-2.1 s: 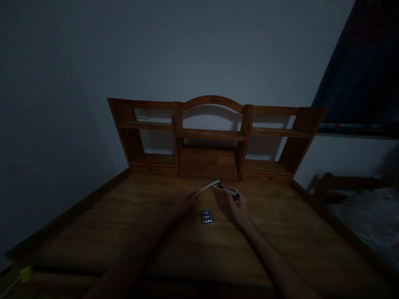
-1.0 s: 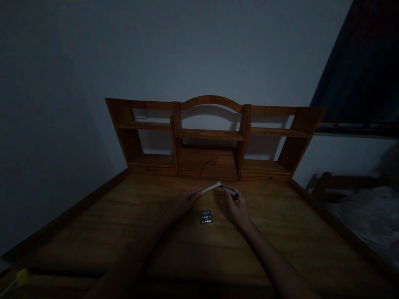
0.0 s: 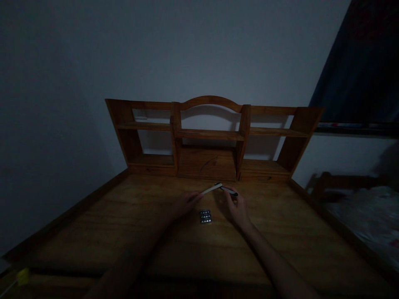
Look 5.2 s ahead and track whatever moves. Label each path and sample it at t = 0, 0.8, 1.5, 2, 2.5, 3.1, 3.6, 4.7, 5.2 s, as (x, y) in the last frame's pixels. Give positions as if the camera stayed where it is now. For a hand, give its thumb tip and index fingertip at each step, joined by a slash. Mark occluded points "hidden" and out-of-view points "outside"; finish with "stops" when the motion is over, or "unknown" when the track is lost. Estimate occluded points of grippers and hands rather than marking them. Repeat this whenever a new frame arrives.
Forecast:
white toothbrush: (208, 191) (204, 187) (201, 185) (204, 186) (203, 186) (205, 187) (206, 188) (200, 183) (202, 185)
left hand: (202, 195)/(203, 200) (199, 191)/(199, 193) (197, 190)/(198, 192) (198, 191)/(199, 193) (198, 191)/(199, 192) (198, 192)/(200, 194) (199, 192)/(201, 195) (195, 188)/(198, 190) (197, 190)/(199, 192)
right hand: (227, 192)/(223, 187) (229, 191)/(225, 186) (230, 189)/(226, 186) (234, 185)/(229, 191) (235, 184)/(228, 192) (234, 185)/(228, 190) (235, 185)/(230, 189) (232, 187)/(230, 183) (229, 190)/(229, 182)

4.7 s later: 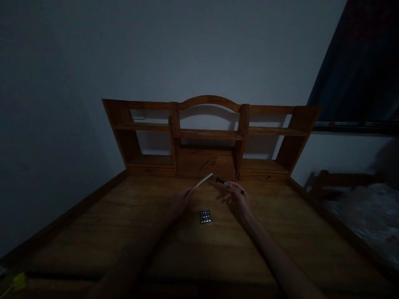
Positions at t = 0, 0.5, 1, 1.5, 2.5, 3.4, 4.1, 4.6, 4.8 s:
black and silver razor: (229, 185) (226, 186) (226, 187) (225, 187) (223, 194) stops
right hand: (232, 186)/(229, 182) (228, 190)/(229, 181) (227, 191)/(228, 183) (227, 191)/(227, 183) (223, 198)/(223, 188) (222, 195)/(221, 189) stops

